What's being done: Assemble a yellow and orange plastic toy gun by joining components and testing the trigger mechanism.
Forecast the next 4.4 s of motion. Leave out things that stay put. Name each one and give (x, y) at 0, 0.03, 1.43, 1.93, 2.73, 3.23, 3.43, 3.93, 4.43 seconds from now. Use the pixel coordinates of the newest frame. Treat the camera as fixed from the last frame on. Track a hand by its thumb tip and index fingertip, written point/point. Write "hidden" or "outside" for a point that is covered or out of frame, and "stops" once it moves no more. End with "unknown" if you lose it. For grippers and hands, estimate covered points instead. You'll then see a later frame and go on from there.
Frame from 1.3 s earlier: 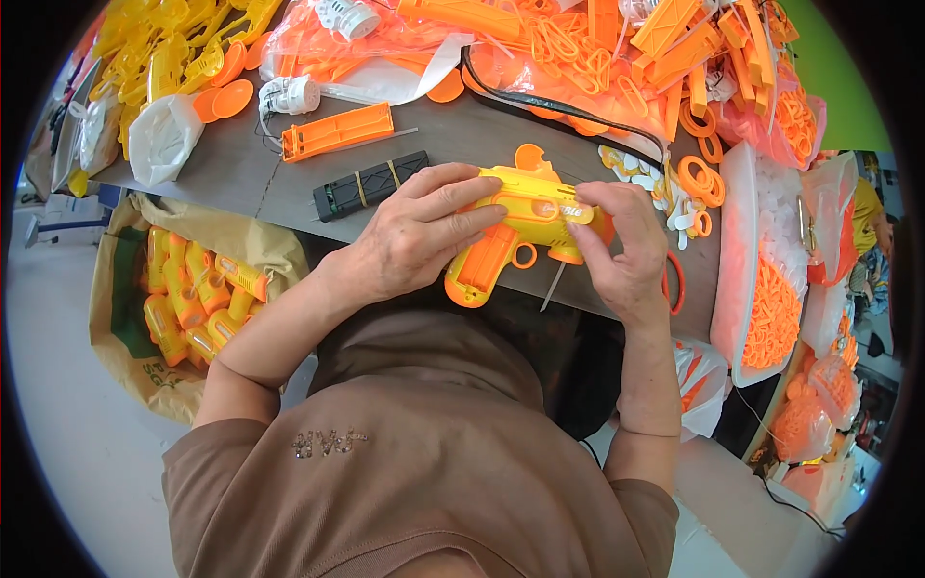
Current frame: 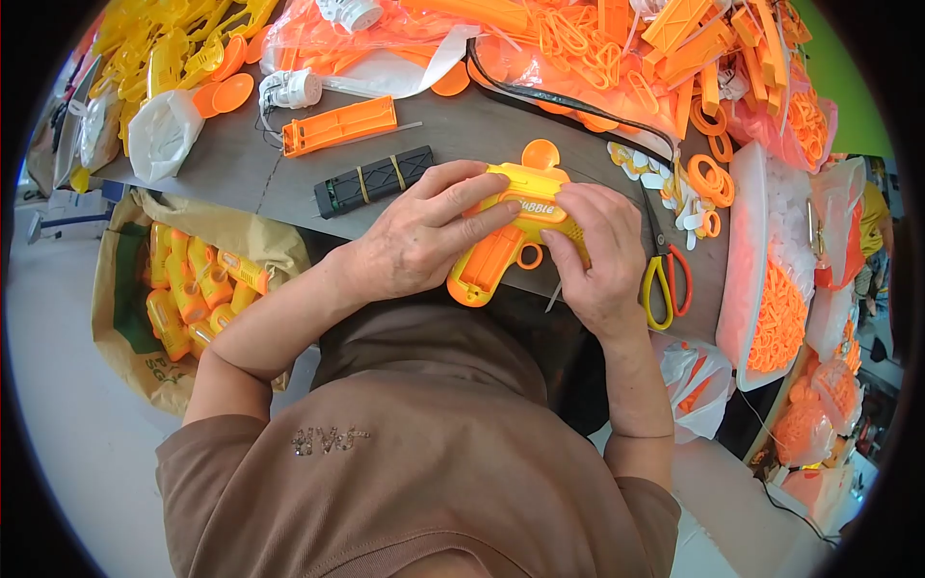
yellow and orange toy bubble gun: (520, 214) (520, 214) (580, 239) (544, 224) stops
left hand: (474, 234)/(517, 207) (473, 235)/(516, 207) (498, 224)/(515, 172) (481, 228)/(487, 170) (505, 235)/(528, 185) (503, 237)/(541, 203) (499, 240)/(541, 210) (504, 235)/(536, 177) (496, 239)/(536, 202)
right hand: (555, 232)/(564, 195) (554, 233)/(565, 196) (559, 239)/(613, 171) (585, 146)/(602, 121) (669, 128)/(669, 125) (586, 222)/(583, 210) (584, 225)/(580, 211) (584, 226)/(577, 214) (589, 215)/(589, 199)

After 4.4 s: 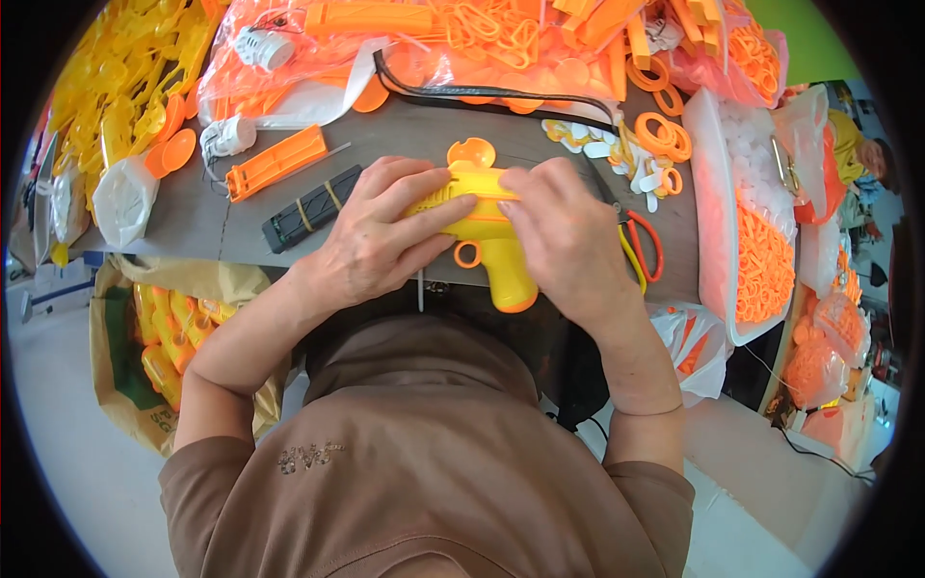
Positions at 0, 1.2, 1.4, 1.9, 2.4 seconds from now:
yellow oval Bubble label: hidden (532, 244) (516, 251) (493, 274) (493, 283)
left hand: (442, 241)/(470, 197) (490, 214)/(516, 207) (495, 258)/(506, 214) (486, 289)/(495, 238) (476, 266)/(470, 277)
right hand: (531, 199)/(528, 183) (552, 251)/(538, 257) (526, 261)/(526, 261) (499, 273)/(504, 267) (494, 303)/(512, 287)

